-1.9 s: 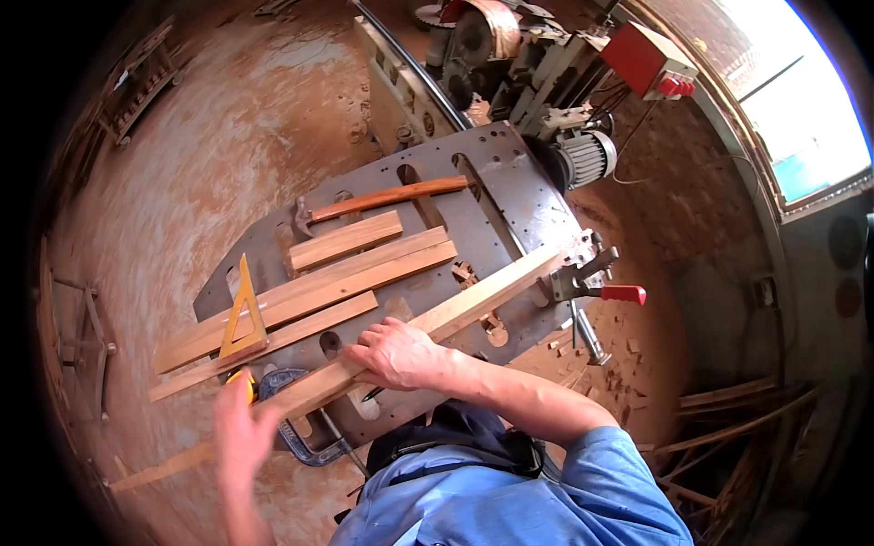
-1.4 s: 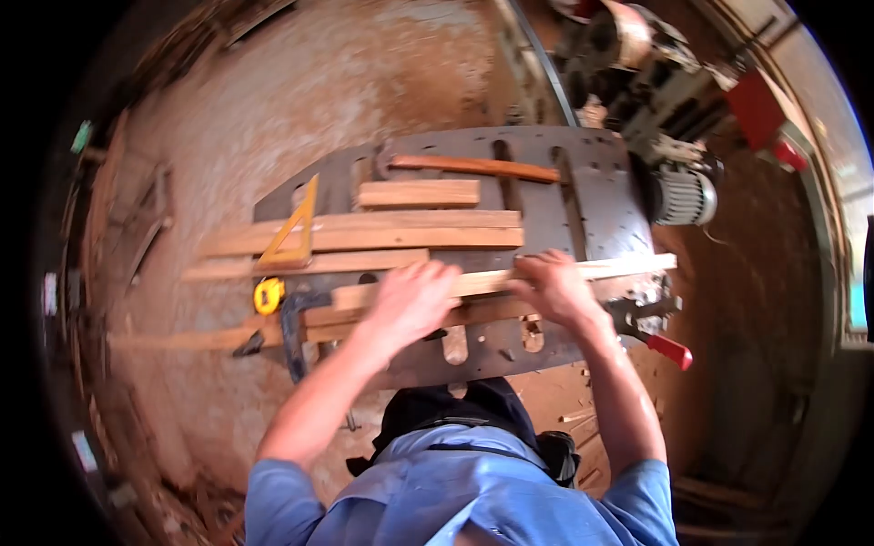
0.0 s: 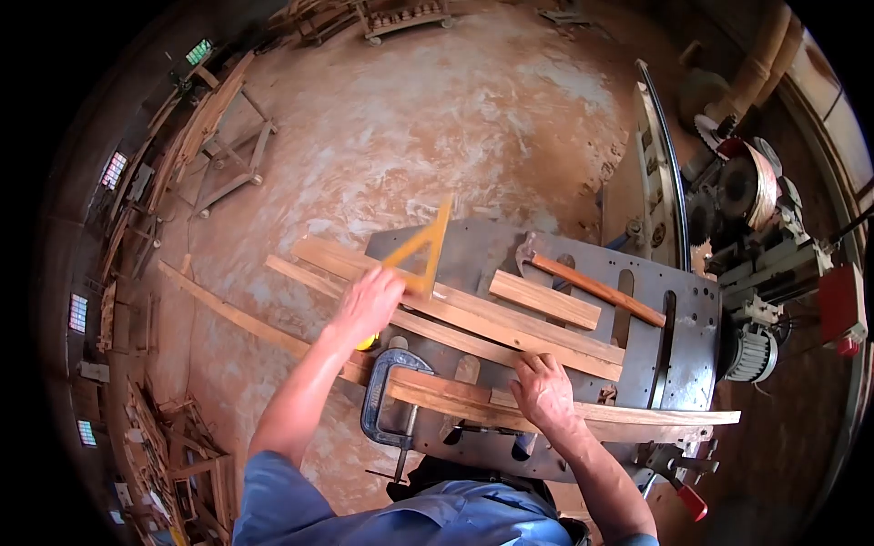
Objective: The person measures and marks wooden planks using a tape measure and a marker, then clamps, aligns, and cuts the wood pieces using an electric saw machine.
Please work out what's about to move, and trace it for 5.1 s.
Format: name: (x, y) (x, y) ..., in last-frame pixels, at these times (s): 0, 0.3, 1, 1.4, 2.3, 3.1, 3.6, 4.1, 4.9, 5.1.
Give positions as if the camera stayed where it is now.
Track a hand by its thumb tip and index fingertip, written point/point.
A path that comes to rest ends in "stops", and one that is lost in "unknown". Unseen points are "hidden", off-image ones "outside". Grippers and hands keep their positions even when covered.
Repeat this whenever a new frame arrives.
narrow wooden plank: (396, 317) (388, 313) (395, 344) (438, 361) (503, 388) (580, 385) (622, 393) (612, 404) (631, 405) (638, 406)
yellow triangle square: (421, 257) (466, 240) (457, 245) stops
left hand: (395, 296)/(396, 291) (445, 267)/(445, 261) (419, 336)/(430, 341) (459, 370)/(463, 351) (432, 369)/(390, 326) (497, 394)/(504, 369) (559, 394)/(562, 370) (574, 403)/(579, 382) (582, 396)/(587, 386) (583, 399)/(588, 387)
right hand: (512, 385)/(519, 367) (512, 375)/(514, 367) (559, 414)/(564, 391) (591, 454)/(605, 422) (612, 460)/(627, 445) (612, 440)/(627, 429) (607, 431)/(627, 415) (606, 441)/(621, 422) stops

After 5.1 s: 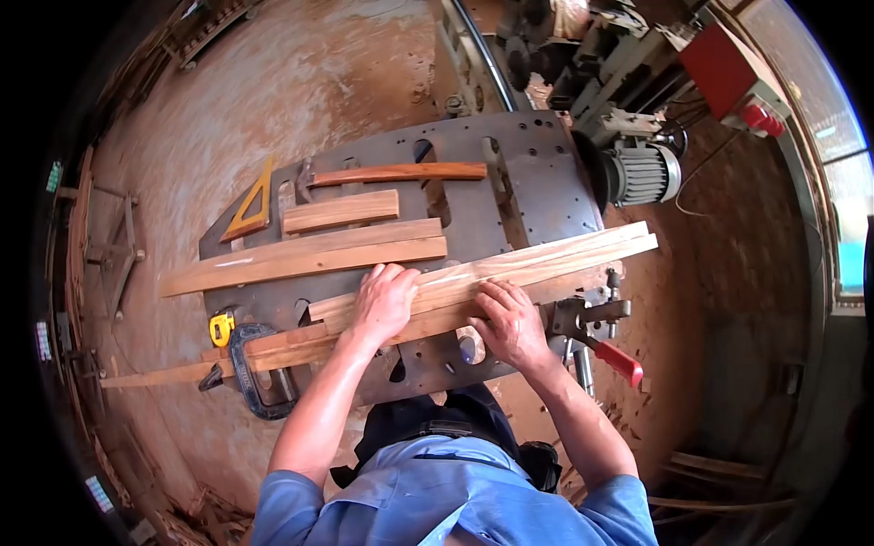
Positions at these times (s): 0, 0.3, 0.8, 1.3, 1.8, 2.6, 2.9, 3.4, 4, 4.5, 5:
narrow wooden plank: (492, 285) (492, 288) (498, 278) (494, 283) (503, 283) (489, 286) (504, 280) (500, 272) (484, 272) (476, 281) (476, 296)
narrow wooden plank: (478, 270) (500, 271) (510, 263) (506, 265) (506, 264) (500, 264) (512, 262) (513, 264) (493, 271) (479, 273) (451, 279)
metal sliding saw table: (417, 253) (417, 253) (417, 253) (417, 253) (417, 253) (417, 253) (424, 239) (425, 220) (425, 206) (427, 233) (399, 267)
left hand: (415, 290)/(416, 275) (435, 344)/(424, 274) (428, 339)/(424, 275) (460, 334)/(462, 273) (460, 332)/(464, 275) (464, 331)/(472, 278) (458, 332)/(468, 280) (458, 329)/(468, 279) (460, 325)/(466, 278) (462, 328)/(468, 276) (479, 332)/(470, 274)
right hand: (475, 323)/(481, 298) (507, 278)/(521, 256) (509, 265)/(523, 245) (724, 259)/(710, 248) (648, 239)/(647, 221) (655, 243)/(650, 228) (674, 258)/(676, 248) (687, 338)/(680, 326) (670, 416)/(665, 406) (664, 339)/(661, 329) (630, 245)/(625, 242)

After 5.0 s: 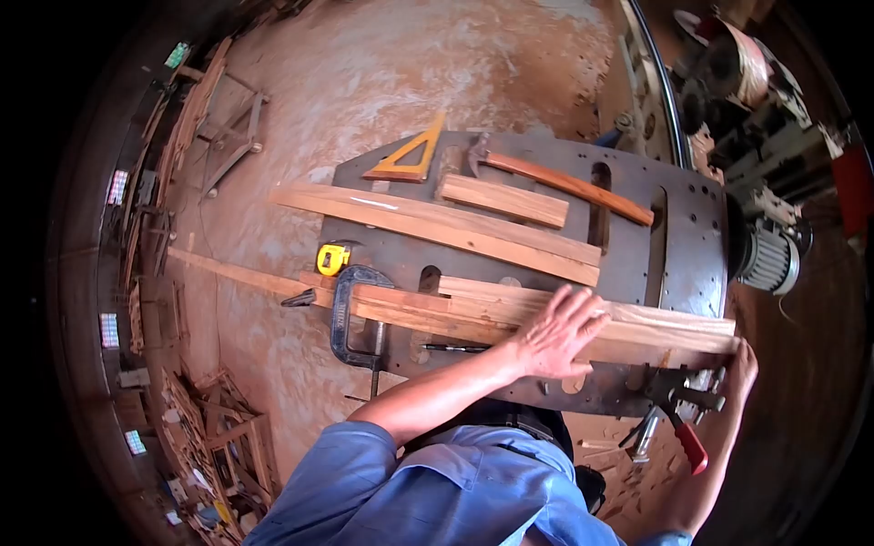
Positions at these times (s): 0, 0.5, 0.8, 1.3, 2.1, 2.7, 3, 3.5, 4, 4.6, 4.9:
narrow wooden plank: (590, 325) (522, 286) (347, 240) (355, 307) (360, 317) (351, 325) stops
narrow wooden plank: (587, 306) (564, 313) (564, 313) (561, 303) (575, 114) (645, 305) (635, 319) (611, 330) (593, 325) stops
wide wooden plank: (437, 233) (437, 233) (437, 233) (437, 233) (437, 233) (437, 233) (437, 233) (437, 233) (432, 229) (448, 243) (477, 251)
left hand: (588, 366)/(607, 309) (516, 298)/(514, 278) (328, 287)/(314, 268) (307, 318)/(305, 294) (312, 311)/(318, 286) (476, 325)/(485, 273) (490, 323)/(500, 298) (515, 320)/(525, 309) (462, 274)/(466, 252) (372, 245)/(374, 210) (392, 253)/(394, 224)
right hand: (740, 339)/(736, 334) (811, 342)/(808, 327) (597, 439)/(600, 402) (558, 319)/(562, 284) (649, 277)/(662, 235) (732, 331)/(742, 303) (720, 332)/(711, 313) (628, 353)/(614, 366) (584, 291)/(603, 257) (631, 317)/(641, 294) (658, 328)/(680, 299)

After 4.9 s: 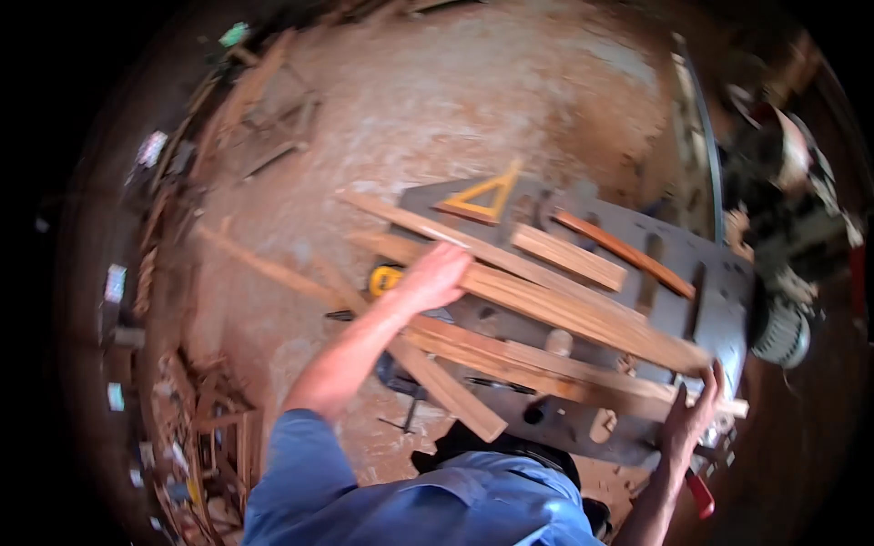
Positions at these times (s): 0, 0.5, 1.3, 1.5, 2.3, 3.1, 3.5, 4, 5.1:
wide wooden plank: (533, 300) (525, 291) (555, 317) (564, 321) (599, 339) (624, 352) (637, 358) (639, 362) (646, 364)
left hand: (459, 290)/(466, 263) (479, 291)/(493, 265) (529, 345)/(540, 304) (545, 350)/(557, 308) (598, 362)/(603, 340) (637, 366)/(642, 356) (654, 384)/(657, 361) (654, 382)/(656, 363) (638, 422)/(671, 373)

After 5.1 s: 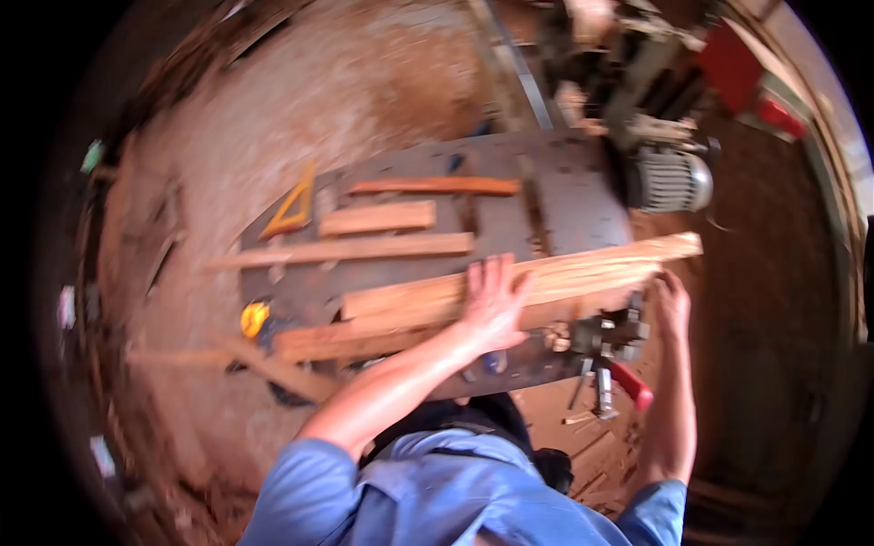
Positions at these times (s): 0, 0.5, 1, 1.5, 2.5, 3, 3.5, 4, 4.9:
narrow wooden plank: (505, 298) (514, 299) (518, 294) (517, 290) (503, 281) (506, 272) (499, 300) (523, 303) (320, 285)
wide wooden plank: (522, 276) (545, 267) (555, 267) (558, 266) (528, 273) (519, 275) (500, 272) (470, 278) (470, 278)
metal sliding saw table: (440, 266) (456, 261) (460, 254) (464, 242) (466, 215) (463, 222) (446, 259) (441, 265) (441, 265)
small wooden offcut: hidden hidden hidden hidden (719, 336) (654, 413) hidden hidden hidden
left hand: (523, 335)/(527, 272) (517, 332)/(533, 284) (514, 330)/(532, 283) (512, 330)/(532, 282) (510, 326)/(528, 279) (514, 331)/(529, 280) (517, 329)/(531, 281) (549, 294)/(547, 269) (289, 291)/(290, 272)
right hand: (660, 282)/(660, 271) (688, 257)/(679, 261) (689, 239)/(683, 247) (689, 237)/(682, 246) (729, 346)/(726, 343) (682, 411)/(694, 410) (648, 275)/(651, 268) (686, 250)/(683, 241) (682, 275)/(674, 255)

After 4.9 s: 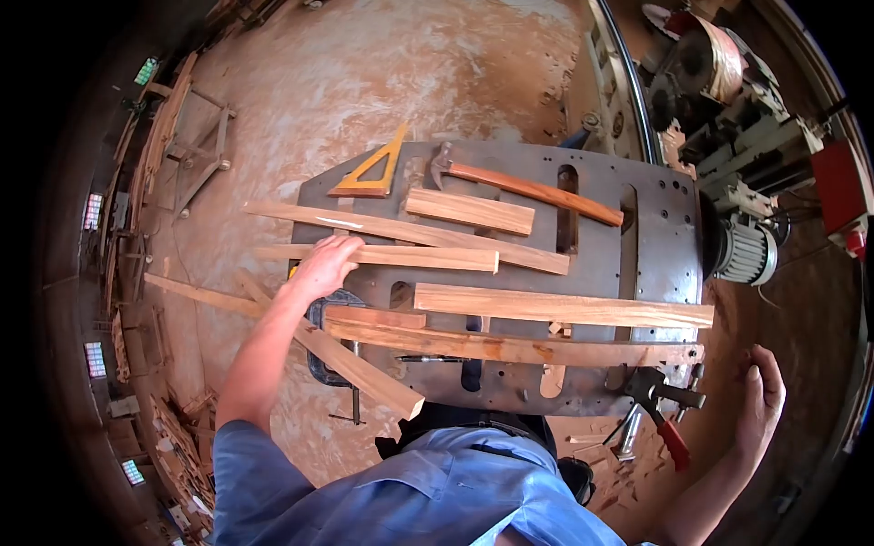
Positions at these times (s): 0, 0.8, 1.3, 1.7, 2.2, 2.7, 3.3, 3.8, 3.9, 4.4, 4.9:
wide wooden plank: (563, 307) (587, 311) (708, 239) (551, 267) (559, 320) (566, 324) stops
tapered wooden plank: (410, 232) (410, 232) (410, 232) (410, 232) (410, 232) (410, 232) (389, 226) (389, 232) (386, 228) (413, 230) (413, 242)
left hand: (354, 267)/(359, 245) (565, 328)/(581, 292) (701, 307)/(693, 247) (549, 377)/(550, 353) (525, 342)/(538, 308) (534, 344)/(533, 317) (492, 295)/(484, 283) (360, 225)/(371, 228) (362, 230)/(368, 229) (352, 230)/(367, 213) (339, 211)/(372, 200)
right hand: (753, 369)/(752, 348) (635, 495)/(638, 468) (608, 382)/(654, 327) (595, 317)/(626, 281) (586, 349)/(606, 309) (573, 336)/(581, 311) (555, 275)/(563, 239) (557, 295)/(550, 266) (566, 305)/(560, 281) (595, 331)/(613, 289) (590, 353)/(608, 310)

